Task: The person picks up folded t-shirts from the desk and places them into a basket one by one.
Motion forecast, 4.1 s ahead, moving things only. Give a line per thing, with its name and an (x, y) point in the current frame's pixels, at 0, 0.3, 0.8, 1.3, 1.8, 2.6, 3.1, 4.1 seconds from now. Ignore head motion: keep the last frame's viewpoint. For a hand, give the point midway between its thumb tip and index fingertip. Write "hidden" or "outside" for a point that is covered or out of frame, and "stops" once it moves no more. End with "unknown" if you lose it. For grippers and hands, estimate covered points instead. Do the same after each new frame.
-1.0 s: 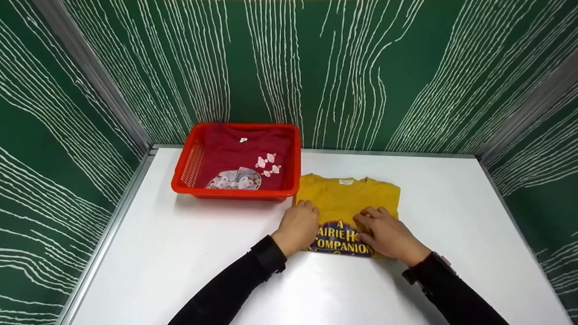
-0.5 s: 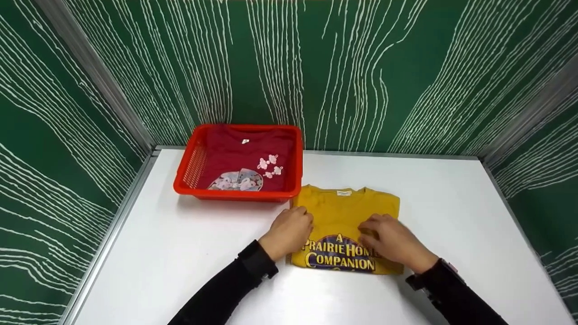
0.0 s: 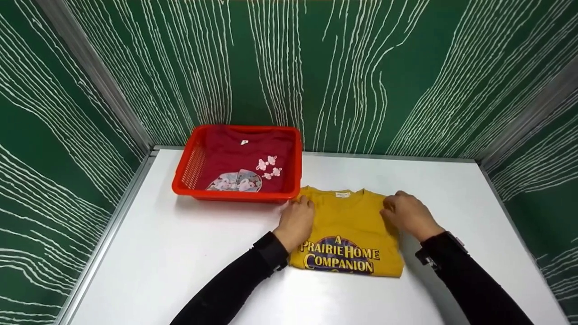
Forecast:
folded yellow printed t-shirt: (345, 230) (353, 231) (353, 231) (354, 234) (357, 236) (347, 184) (330, 196) (244, 184)
left hand: (320, 208) (326, 209) (319, 189) (321, 197) (326, 208) (308, 170) (283, 173) (196, 157)
right hand: (394, 205) (402, 206) (400, 201) (398, 205) (399, 203) (415, 171) (402, 178) (309, 166)

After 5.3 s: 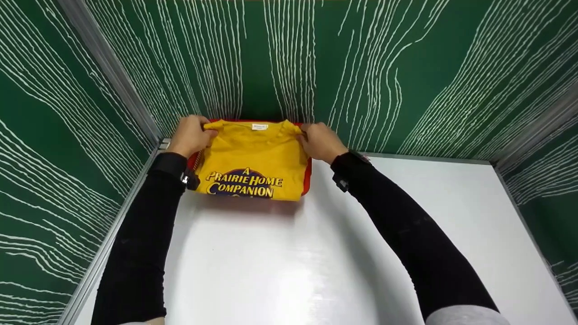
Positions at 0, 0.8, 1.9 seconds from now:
left hand: (226, 128) (226, 134) (251, 151)
right hand: (309, 137) (308, 137) (299, 152)

